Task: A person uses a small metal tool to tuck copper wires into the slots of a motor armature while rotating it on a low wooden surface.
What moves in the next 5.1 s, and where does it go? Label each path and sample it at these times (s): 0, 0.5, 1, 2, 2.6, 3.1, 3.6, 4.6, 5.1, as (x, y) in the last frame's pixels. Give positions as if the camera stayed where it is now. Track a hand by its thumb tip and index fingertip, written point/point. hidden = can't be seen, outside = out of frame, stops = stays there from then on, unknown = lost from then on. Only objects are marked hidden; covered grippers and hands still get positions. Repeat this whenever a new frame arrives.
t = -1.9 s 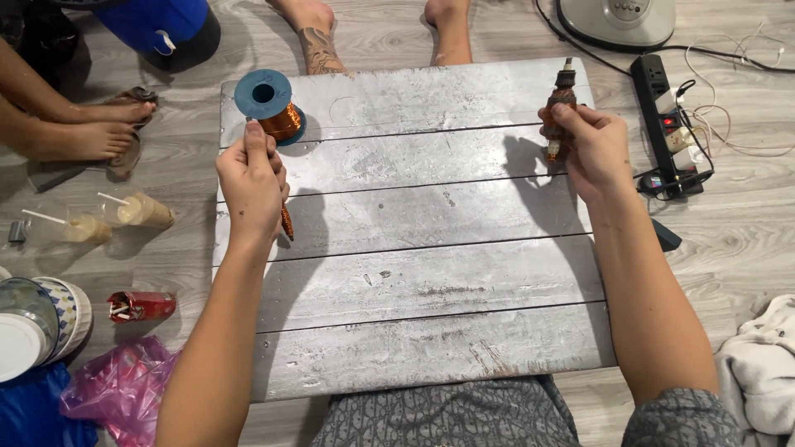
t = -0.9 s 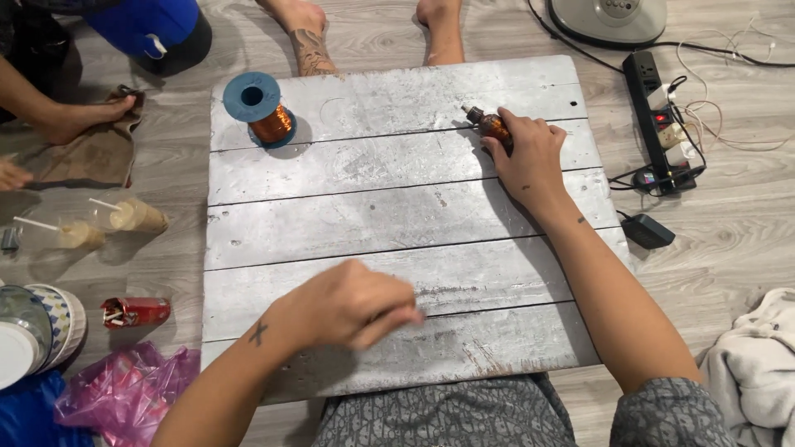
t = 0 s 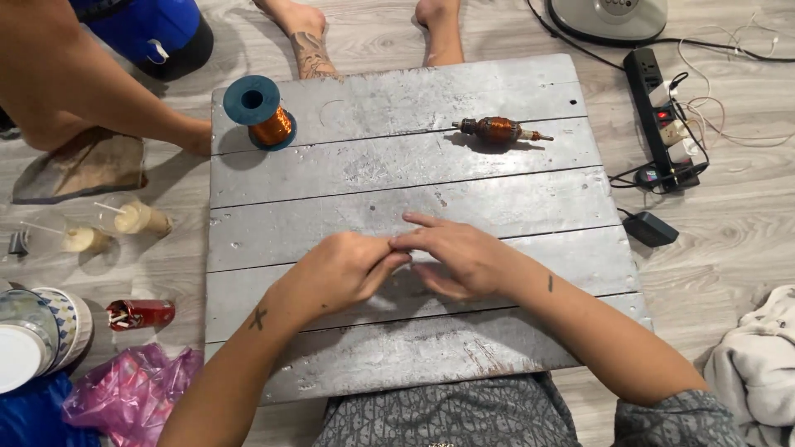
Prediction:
thin metal tool wrapped in copper wire: hidden hidden (381, 240) (377, 229) (379, 234) (383, 247) (393, 256) (380, 232) (390, 266)
left hand: (402, 253)/(383, 265) (410, 267)/(389, 281) (395, 242)/(388, 255) (379, 230)/(382, 256) (382, 239)/(386, 261) (385, 250)/(388, 273) (393, 257)/(394, 281) (382, 238)/(382, 261) (388, 266)/(387, 287)
right hand: (422, 260)/(396, 236) (413, 250)/(415, 254) (411, 247)/(411, 246) (412, 255)/(411, 254) (408, 253)/(403, 250) (408, 248)/(404, 244) (413, 237)/(408, 233) (405, 245)/(402, 240) (405, 242)/(402, 240)

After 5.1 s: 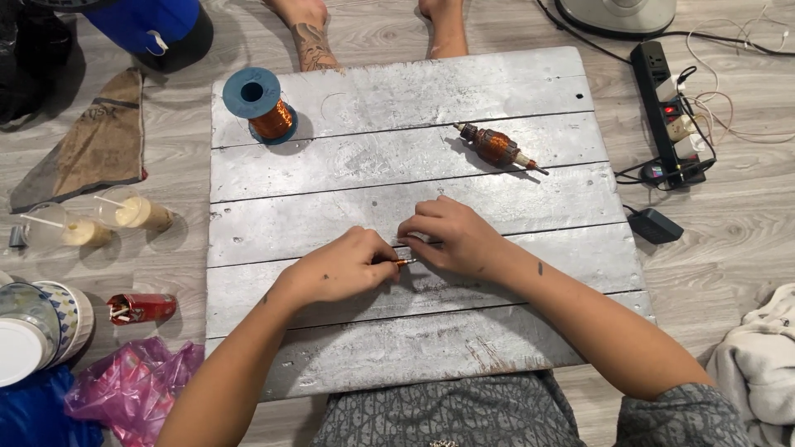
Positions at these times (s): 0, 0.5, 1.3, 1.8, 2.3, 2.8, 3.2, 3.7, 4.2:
thin metal tool wrapped in copper wire: (391, 263) (383, 229) (389, 262) (381, 237) (381, 230) (389, 233) (393, 228) (383, 215) (396, 242)
left hand: (389, 263)/(389, 284) (386, 231)/(389, 258) (386, 261)/(388, 283) (384, 241)/(391, 263) (384, 233)/(386, 259) (391, 233)/(391, 251) (397, 229)/(401, 242) (387, 216)/(388, 227) (398, 241)/(390, 257)
right hand: (406, 239)/(403, 236) (407, 242)/(404, 241) (402, 238)/(398, 235) (409, 241)/(400, 242) (408, 248)/(407, 249) (408, 238)/(404, 235) (417, 222)/(411, 220) (410, 232)/(406, 228) (413, 219)/(409, 215)

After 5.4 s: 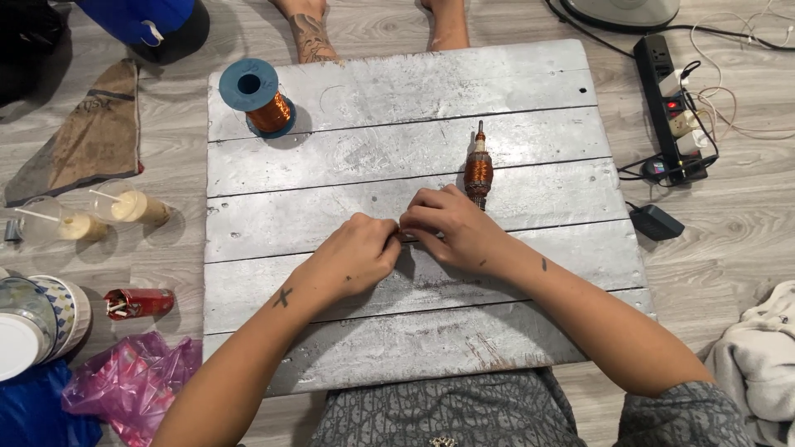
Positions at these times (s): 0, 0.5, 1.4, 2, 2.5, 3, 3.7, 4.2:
thin metal tool wrapped in copper wire: hidden (387, 215) (389, 220) (392, 219) (391, 207) (392, 210) (386, 213) (370, 204)
left hand: (394, 236)/(386, 258) (391, 212)/(394, 234) (391, 220)/(391, 239) (391, 223)/(395, 231) (393, 207)/(394, 213) (405, 206)/(396, 217) (406, 204)/(393, 219) (404, 212)/(394, 218)
right hand: (408, 232)/(405, 230) (411, 227)/(406, 230) (413, 228)/(407, 225) (414, 225)/(405, 221) (417, 217)/(404, 211) (422, 218)/(409, 212) (491, 191)/(460, 170) (481, 179)/(462, 151)

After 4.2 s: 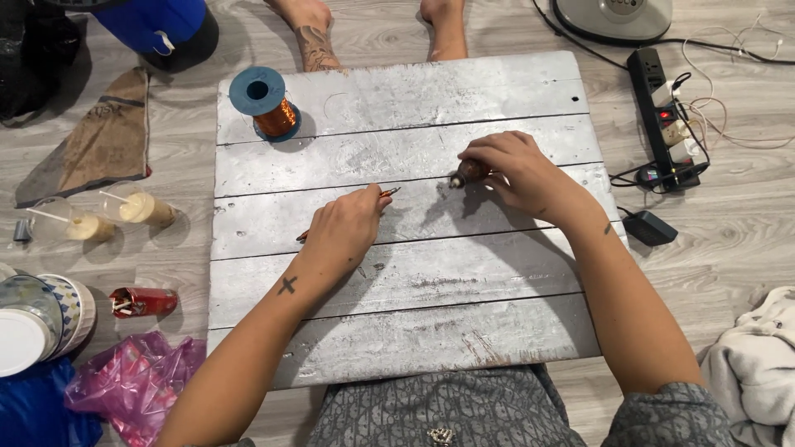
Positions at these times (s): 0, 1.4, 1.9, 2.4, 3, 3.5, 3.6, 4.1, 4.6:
copper-wound motor armature: (473, 169) (487, 129) (472, 133) stops
thin metal tool wrapped in copper wire: (368, 202) (277, 137) (360, 199) (382, 218) (381, 223) (386, 209) (393, 220) (385, 201) (387, 239)
left hand: (400, 210)/(391, 217) (279, 131)/(284, 158) (373, 197)/(364, 199) (398, 225)/(389, 218) (391, 226)/(382, 234) (388, 213)/(389, 218) (394, 221)/(396, 226) (386, 201)/(389, 202) (403, 238)/(397, 243)
right hand: (474, 181)/(455, 155) (467, 147)/(479, 112) (464, 148)/(480, 113) (412, 229)/(414, 233) (410, 216)/(411, 214) (410, 218)/(409, 216) (416, 206)/(414, 205) (413, 215)/(407, 214) (417, 215)/(418, 208)

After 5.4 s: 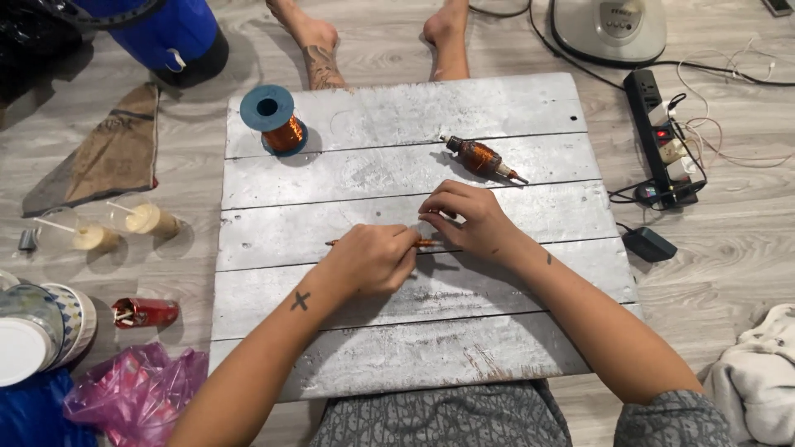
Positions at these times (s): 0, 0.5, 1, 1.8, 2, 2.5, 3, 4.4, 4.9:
thin metal tool wrapped in copper wire: (391, 243) (370, 218) (388, 228) (381, 219) (387, 238) (384, 225) (384, 223) (387, 223) (394, 226)
left hand: (410, 243)/(408, 239) (389, 216)/(386, 221) (414, 234)/(402, 236) (392, 236)/(387, 232) (396, 237)/(392, 233) (397, 225)/(395, 218) (404, 222)/(399, 218) (402, 225)/(397, 219) (408, 225)/(401, 227)
right hand: (423, 213)/(422, 211) (418, 229)/(419, 226) (426, 219)/(417, 217) (424, 225)/(415, 215) (423, 223)/(415, 211) (419, 229)/(410, 225) (421, 224)/(418, 216) (420, 236)/(423, 232) (425, 222)/(423, 221)

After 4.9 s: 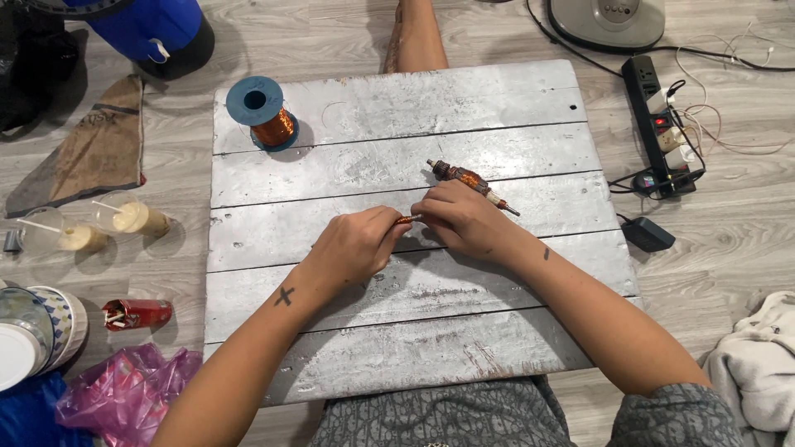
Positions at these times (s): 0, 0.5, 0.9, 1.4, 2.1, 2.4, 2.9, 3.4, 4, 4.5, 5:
copper-wound motor armature: (468, 183) (468, 183) (468, 183) (455, 193) (455, 171) (454, 174) (473, 166) (493, 143) (481, 155) stops
thin metal tool wrapped in copper wire: (391, 223) (391, 226) (386, 218) (382, 221) (378, 216) (379, 209) (335, 180) (360, 195) (392, 235) (397, 241) (385, 237)
left hand: (405, 222)/(398, 224) (399, 230)/(396, 231) (399, 216)/(393, 227) (402, 217)/(392, 221) (397, 215)/(388, 216) (395, 206)/(386, 210) (349, 170)/(346, 189) (375, 191)/(368, 199) (409, 233)/(399, 232) (408, 248)/(405, 243) (398, 236)/(399, 234)
right hand: (423, 218)/(420, 217) (416, 226)/(411, 222) (416, 228)/(410, 223) (458, 212)/(440, 176) (450, 188)/(446, 149) (452, 190)/(445, 154) (462, 192)/(455, 147) (466, 156)/(487, 139) (424, 237)/(416, 227) (424, 231)/(422, 230) (414, 229)/(415, 226)

